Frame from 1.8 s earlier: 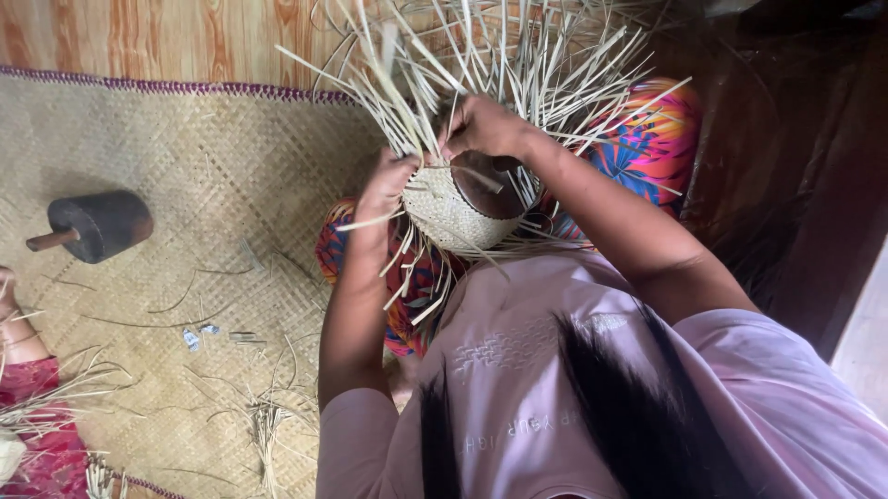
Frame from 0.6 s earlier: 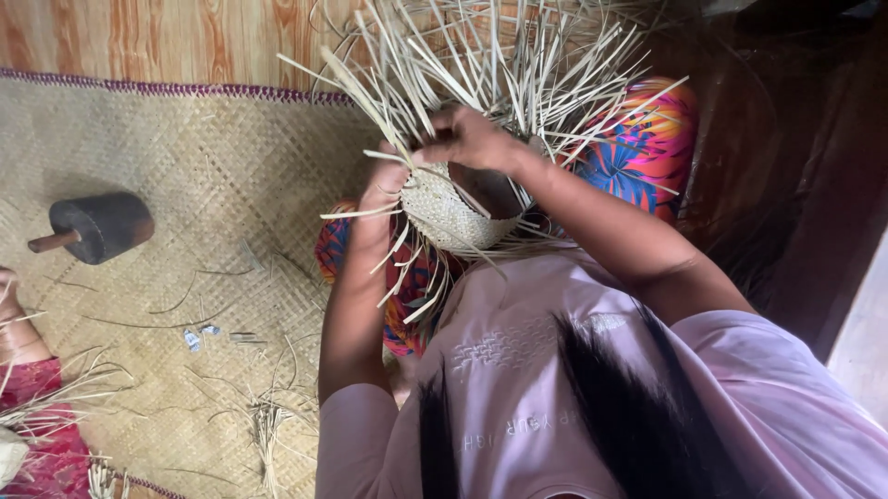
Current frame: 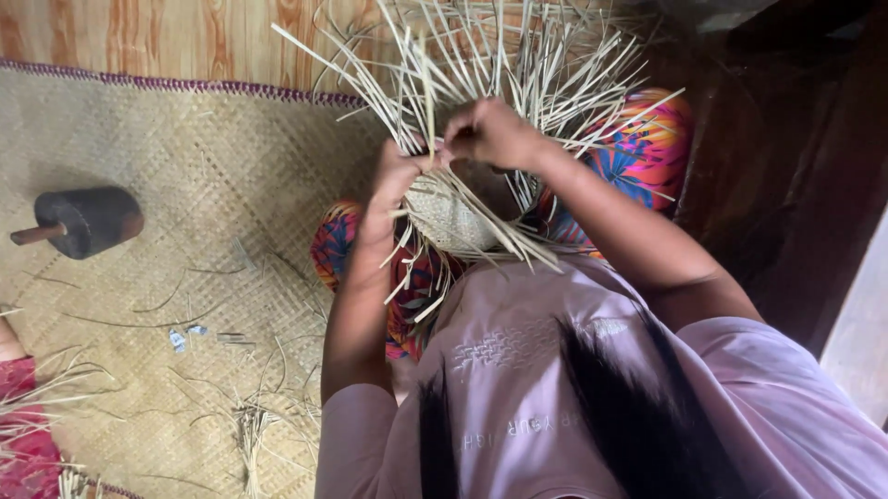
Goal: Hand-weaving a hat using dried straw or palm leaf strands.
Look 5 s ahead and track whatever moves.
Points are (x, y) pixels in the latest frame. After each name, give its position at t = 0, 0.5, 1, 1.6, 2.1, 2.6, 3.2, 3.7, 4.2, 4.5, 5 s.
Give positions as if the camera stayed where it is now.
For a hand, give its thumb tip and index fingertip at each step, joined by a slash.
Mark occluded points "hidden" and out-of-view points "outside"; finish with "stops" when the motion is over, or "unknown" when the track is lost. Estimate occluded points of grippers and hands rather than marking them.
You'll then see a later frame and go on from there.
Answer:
partly woven straw hat on a wooden mold: (465, 201) (461, 202) (454, 198) (458, 205) (455, 200) (445, 205) (446, 210) (452, 223) stops
left hand: (451, 160)/(448, 142) (446, 157)/(440, 154) (442, 155)/(440, 150) (423, 151)/(415, 166) (338, 104)/(357, 114) (398, 193)/(397, 192) (390, 189)/(396, 199) (384, 205)/(377, 209) (406, 190)/(392, 186) (411, 191)/(391, 183) (411, 174)/(403, 186)
right hand: (439, 149)/(450, 156) (450, 154)/(458, 158) (433, 73)/(431, 67) (413, 225)/(391, 218) (444, 258)/(413, 235) (436, 258)/(410, 228) (450, 271)/(408, 256) (455, 275)/(422, 254) (460, 278)/(428, 261) (459, 278)/(426, 262) (477, 200)/(446, 161)

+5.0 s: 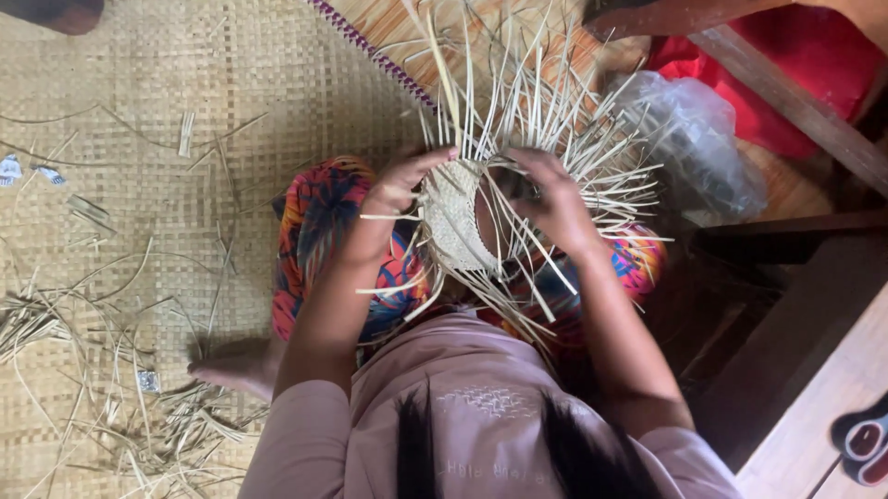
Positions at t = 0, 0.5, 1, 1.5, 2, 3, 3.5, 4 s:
partly woven straw hat on a wooden mold: (470, 212) (473, 211) (477, 208) (474, 206) (477, 204) (477, 204) (477, 204) (486, 200)
left hand: (451, 153)/(432, 160) (456, 152)/(445, 137) (458, 147)/(451, 139) (475, 144)/(467, 151) (464, 146)/(462, 149) (475, 147)/(473, 140) (482, 143)/(480, 137) (473, 143)/(466, 145)
right hand: (508, 204)/(513, 149) (457, 167)/(462, 150) (462, 165)/(466, 145) (462, 160)/(464, 147) (461, 166)/(466, 150) (459, 160)/(462, 150) (452, 167)/(455, 155) (458, 225)/(438, 208)

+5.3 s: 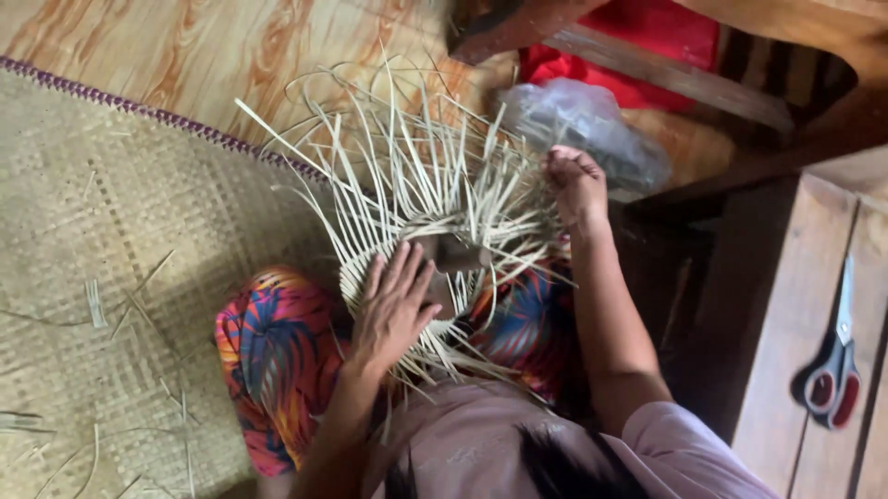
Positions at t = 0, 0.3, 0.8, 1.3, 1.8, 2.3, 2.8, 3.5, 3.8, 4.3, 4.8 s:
partly woven straw hat on a wooden mold: (405, 274) (406, 269) (407, 272) (406, 273) (408, 290) (402, 307) (422, 306) (411, 317) stops
long dried straw strand: hidden hidden hidden (434, 108) (411, 57) (419, 256) (415, 276) (437, 223) (395, 261) (400, 260) (379, 284)
left hand: (443, 305)/(432, 263) (442, 298)/(434, 262) (439, 294)/(438, 261) (441, 294)/(438, 261) (447, 300)/(439, 270) (427, 296)/(433, 279) (410, 291)/(408, 297) (315, 280)/(317, 279) (394, 274)/(397, 276) (353, 311)/(362, 306) (376, 294)/(381, 294)
right hand: (554, 160)/(553, 152) (477, 138)/(471, 132) (434, 135)/(434, 130) (427, 110)/(419, 112) (427, 67)/(420, 62) (430, 252)/(430, 252) (423, 275)/(423, 272) (539, 174)/(544, 165) (399, 272)/(397, 274) (449, 227)/(447, 222) (383, 290)/(388, 292)

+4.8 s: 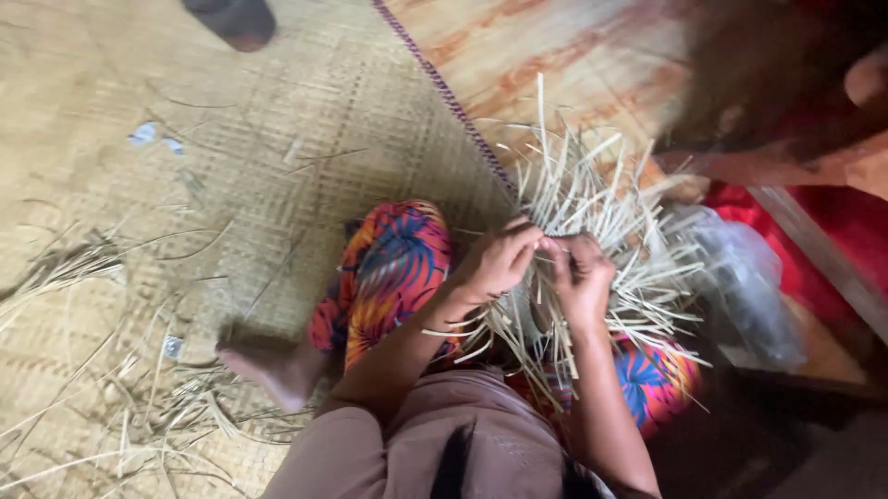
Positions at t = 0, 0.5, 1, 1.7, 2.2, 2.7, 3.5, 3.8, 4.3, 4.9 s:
partly woven straw hat on a wooden mold: (538, 288) (538, 288) (538, 288) (528, 265) (525, 256) (524, 255) (522, 262) stops
long dried straw strand: (544, 238) (558, 227) (558, 219) (542, 204) (533, 217) (524, 213) (519, 215) stops
left hand: (532, 245)/(538, 247) (520, 238)/(521, 239) (476, 211)/(477, 213) (510, 203)/(519, 200) (487, 185)/(509, 201) (503, 225)/(499, 226) (473, 214)/(475, 223) (470, 216)/(470, 226) (447, 221)/(449, 228) (433, 220)/(437, 222)
right hand: (545, 244)/(546, 249) (577, 229)/(591, 216) (638, 238)/(640, 241) (538, 204)/(537, 212) (529, 219)/(529, 216) (524, 212)/(524, 213) (522, 218)/(524, 216) (521, 220)/(523, 217) (526, 222)/(527, 219) (521, 221)/(520, 217)

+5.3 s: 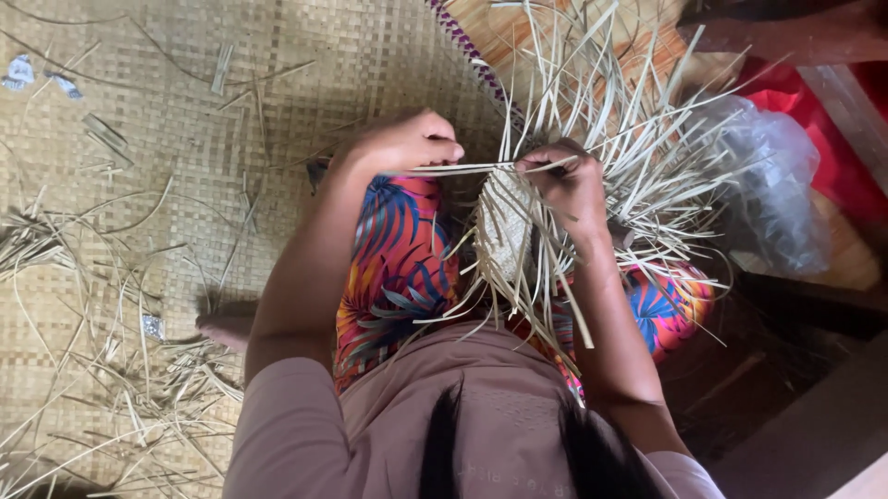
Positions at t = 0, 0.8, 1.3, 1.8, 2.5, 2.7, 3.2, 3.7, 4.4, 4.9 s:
partly woven straw hat on a wooden mold: (522, 225) (526, 222) (525, 221) (523, 220) (536, 212) (539, 208) (554, 205) (548, 201) (540, 197) (546, 192)
long dried straw strand: (515, 165) (514, 162) (513, 160) (519, 160) (583, 160) (582, 156) (582, 159) (572, 157) (567, 158) (563, 159)
left hand: (461, 158)/(454, 164) (481, 170)/(480, 167) (489, 164)/(479, 179) (497, 163)/(485, 174) (506, 164)/(481, 175) (504, 162)/(484, 172) (512, 159)/(490, 171) stops
right hand: (520, 169)/(520, 164) (519, 165)/(519, 160) (514, 165)/(515, 160) (525, 163)/(524, 157) (665, 171)/(664, 170) (672, 177)/(675, 172) (628, 160)/(613, 149) (570, 147)/(579, 139) (574, 155)/(574, 159) (613, 26)/(621, 25)

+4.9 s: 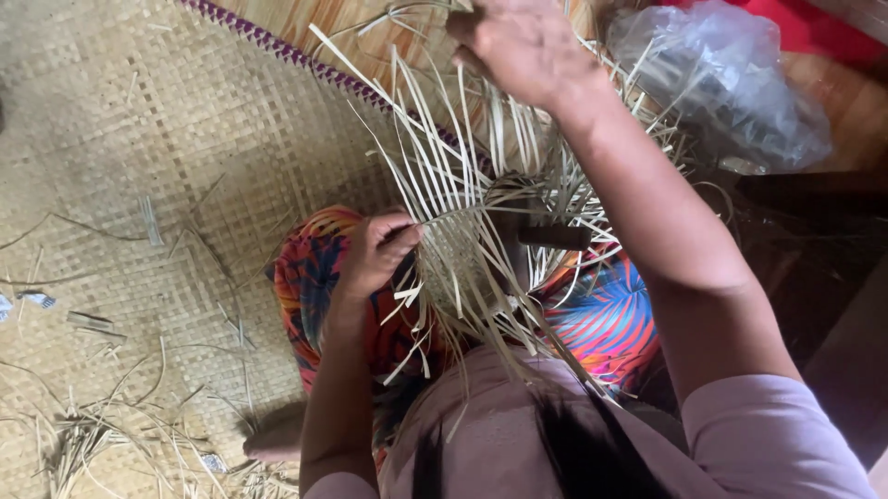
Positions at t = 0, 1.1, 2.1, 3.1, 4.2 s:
partly woven straw hat on a wooden mold: (473, 254) (475, 262) (468, 265) (481, 280) (482, 320)
long dried straw strand: (479, 208) (480, 215) (477, 212) hidden (466, 277)
left hand: (425, 228)/(414, 247) (426, 235)/(410, 257) (426, 232)/(408, 255) (422, 232)/(423, 233) (428, 299)/(428, 314)
right hand: (463, 57)/(470, 52) (472, 211)/(487, 204) (570, 32)/(591, 34) (612, 219)/(585, 251) (487, 285)/(484, 278)

